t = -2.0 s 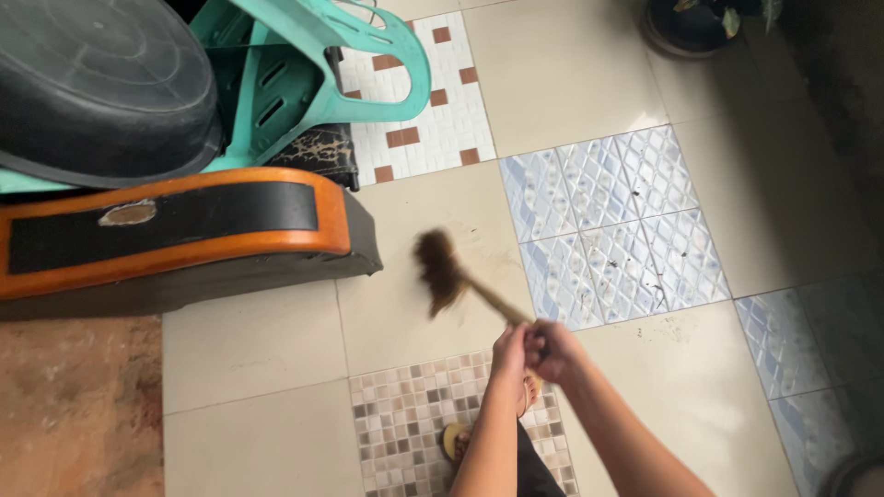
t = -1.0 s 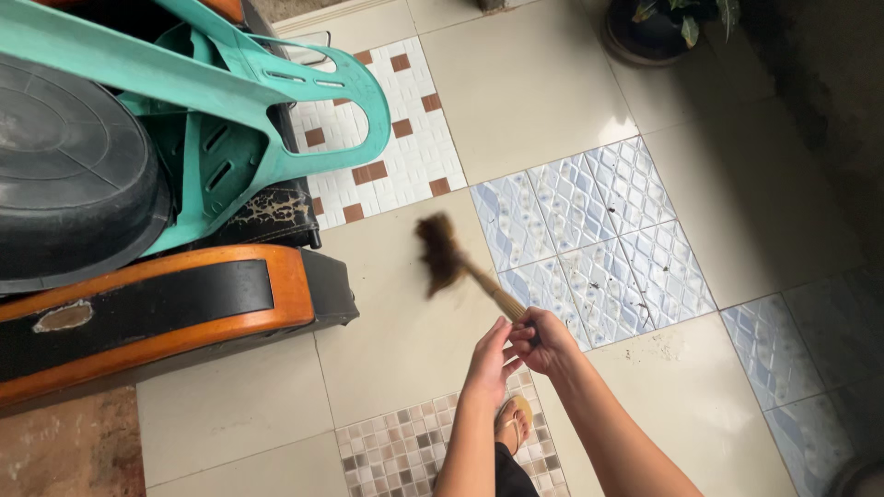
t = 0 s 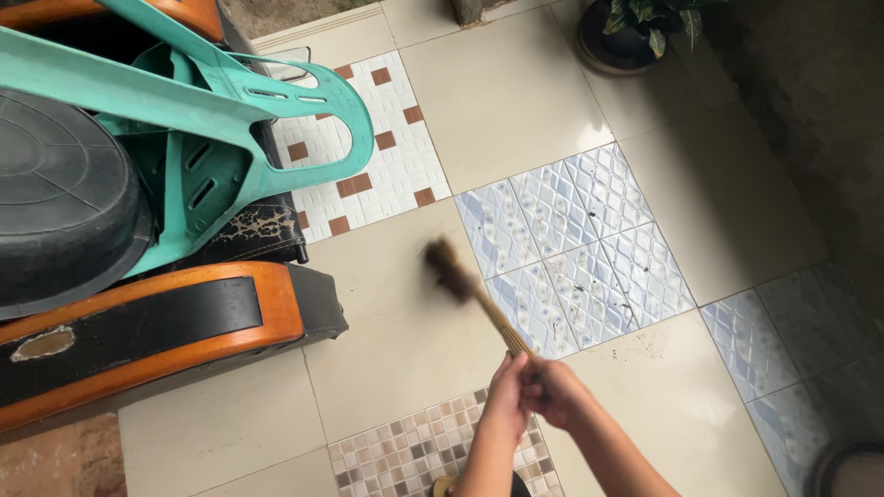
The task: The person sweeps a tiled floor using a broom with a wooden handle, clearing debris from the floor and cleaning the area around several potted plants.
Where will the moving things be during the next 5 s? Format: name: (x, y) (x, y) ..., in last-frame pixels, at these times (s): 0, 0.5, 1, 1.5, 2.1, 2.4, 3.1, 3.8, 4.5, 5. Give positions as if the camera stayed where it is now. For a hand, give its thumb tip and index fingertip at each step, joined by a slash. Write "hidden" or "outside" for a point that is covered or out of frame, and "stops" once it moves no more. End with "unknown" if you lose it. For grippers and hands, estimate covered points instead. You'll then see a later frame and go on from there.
broom with wooden handle: (483, 300) (425, 357) (494, 313) (503, 324) (524, 491) outside (495, 429) (486, 376) outside (556, 417)
left hand: (522, 355)/(528, 347) (509, 403)/(505, 401) (515, 374)/(520, 365) (511, 391)/(520, 385) outside outside outside (444, 394)/(445, 394) outside outside/(503, 484)
right hand: (526, 366)/(527, 369) (517, 415)/(524, 423) (515, 380)/(511, 391) (515, 401)/(516, 408) outside outside outside (444, 393)/(438, 396) outside outside

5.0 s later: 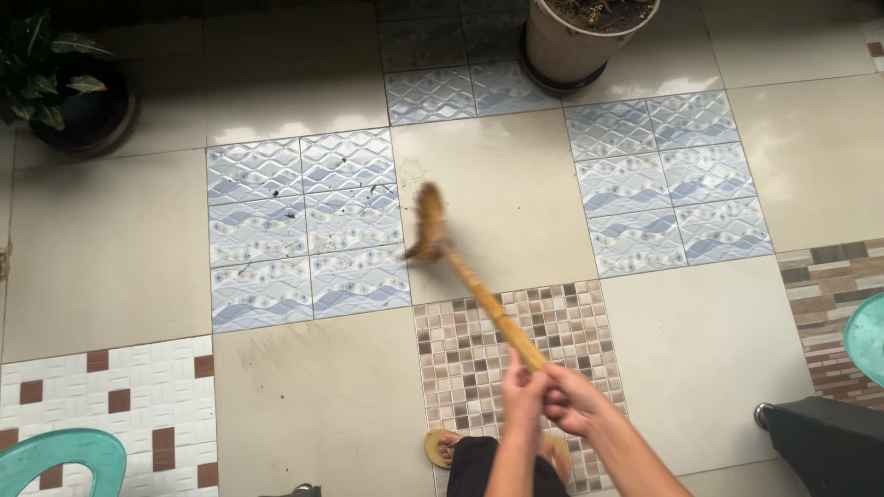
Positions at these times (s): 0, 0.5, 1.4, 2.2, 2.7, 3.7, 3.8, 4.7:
broom with wooden handle: (471, 282) (536, 292) (559, 227) (401, 191) (584, 214) (584, 193) (563, 189) (544, 124)
left hand: (544, 372)/(517, 345) (525, 337)/(529, 338) (590, 305)/(572, 295) (475, 249)/(454, 247) (568, 260)/(567, 261) (552, 224)/(565, 232) (533, 220)/(539, 225) (546, 176)/(555, 182)
right hand: (543, 364)/(537, 373) (525, 336)/(525, 339) (588, 300)/(587, 305) (475, 258)/(473, 264) (580, 271)/(573, 276) (579, 236)/(576, 241) (556, 224)/(557, 227) (547, 165)/(547, 172)

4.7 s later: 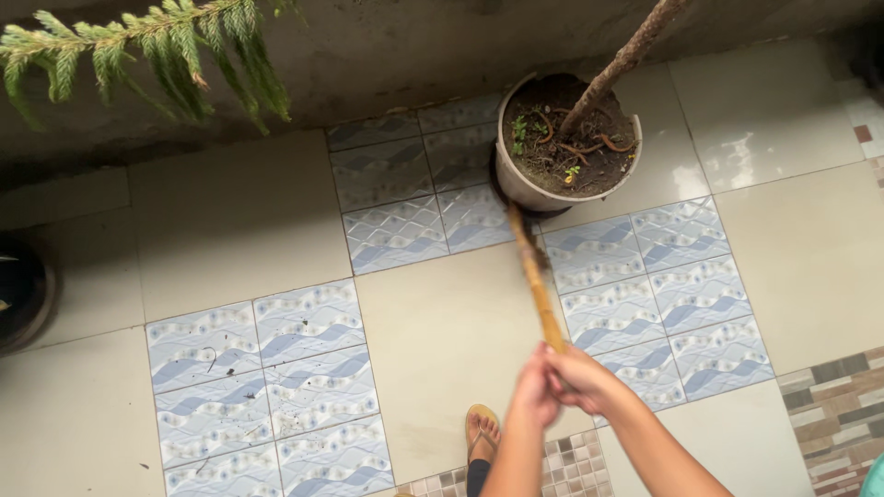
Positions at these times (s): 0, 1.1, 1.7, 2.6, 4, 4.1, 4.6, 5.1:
broom with wooden handle: (536, 283) (552, 274) (431, 270) (425, 231) (385, 204) (366, 221) (500, 210) (365, 295)
left hand: (542, 344)/(553, 349) (516, 354)/(526, 353) (498, 352)/(485, 336) (475, 297)/(486, 292) (416, 260)/(431, 263) (409, 263)/(425, 263) (525, 283)/(538, 291) (410, 333)/(416, 332)
right hand: (545, 352)/(545, 361) (546, 323)/(548, 325) (503, 352)/(504, 364) (481, 315)/(484, 324) (417, 260)/(423, 264) (413, 259)/(421, 264) (527, 292)/(531, 296) (414, 349)/(416, 349)

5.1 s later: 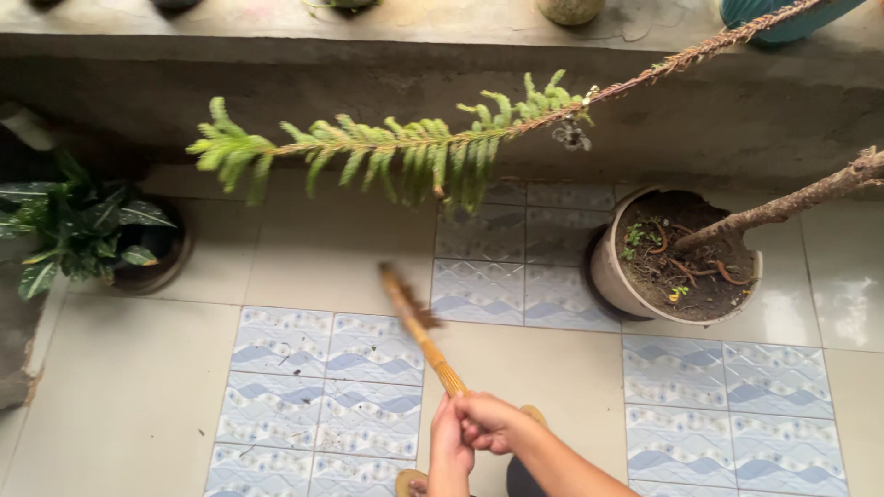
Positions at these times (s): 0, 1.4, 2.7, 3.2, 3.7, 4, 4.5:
broom with wooden handle: (425, 342) (361, 363) (410, 222) (587, 209) (634, 200) (697, 194) (718, 101)
left hand: (457, 392)/(463, 393) (424, 402)/(431, 405) (472, 358)/(496, 320) (601, 343)/(628, 327) (638, 333)/(659, 337) (692, 305)/(708, 323) (717, 229)/(732, 242)
right hand: (458, 411)/(460, 412) (421, 426)/(433, 432) (497, 398)/(501, 401) (619, 384)/(630, 375) (680, 409)/(675, 407) (744, 393)/(726, 374) (738, 239)/(738, 241)

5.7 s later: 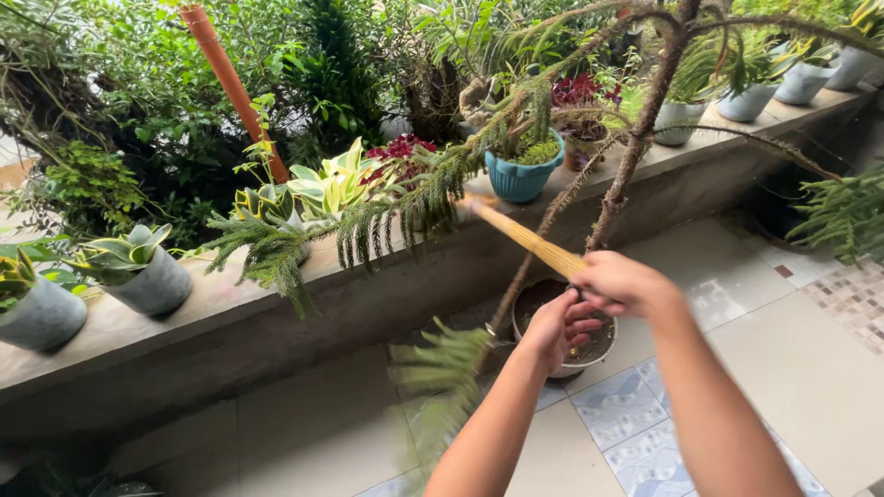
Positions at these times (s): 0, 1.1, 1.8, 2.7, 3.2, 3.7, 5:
broom with wooden handle: (518, 235) (472, 274) (431, 291) (384, 262) (417, 266) (402, 266) (405, 288)
left hand: (571, 292)/(587, 298) (496, 307)/(508, 311) (478, 317)/(488, 315) (413, 312)/(429, 310) (429, 305)/(446, 299) (429, 302)/(445, 306) (462, 308)/(463, 301)
right hand: (575, 279)/(577, 283) (493, 335)/(493, 328) (483, 347)/(476, 342) (418, 305)/(416, 294) (496, 297)/(480, 273) (432, 303)/(431, 309) (478, 341)/(459, 328)

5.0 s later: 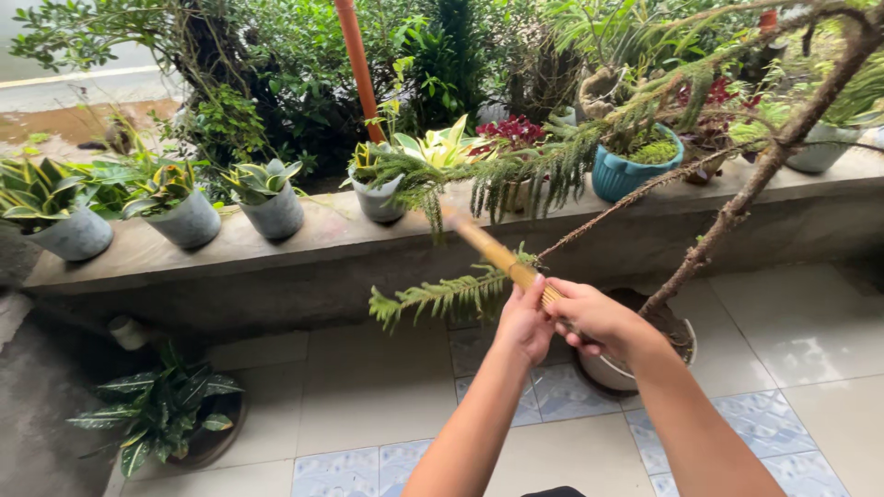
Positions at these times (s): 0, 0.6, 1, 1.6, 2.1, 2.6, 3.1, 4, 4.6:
broom with wooden handle: (486, 246) (493, 245) (472, 203) (489, 253) (482, 268) (538, 251) (390, 312) (386, 214) (376, 211)
left hand: (535, 279)/(537, 273) (546, 269)/(550, 265) (505, 240)/(516, 245) (549, 282)/(551, 273) (507, 304)/(517, 300) (560, 292)/(571, 291) (465, 315)/(448, 317) (430, 238)/(438, 236) (407, 244)/(419, 248)
right hand: (548, 307)/(531, 292) (563, 289)/(542, 268) (508, 241)/(505, 247) (583, 303)/(562, 274) (523, 340)/(507, 315) (567, 327)/(558, 308) (497, 339)/(467, 324) (447, 236)/(448, 239) (411, 245)/(407, 246)

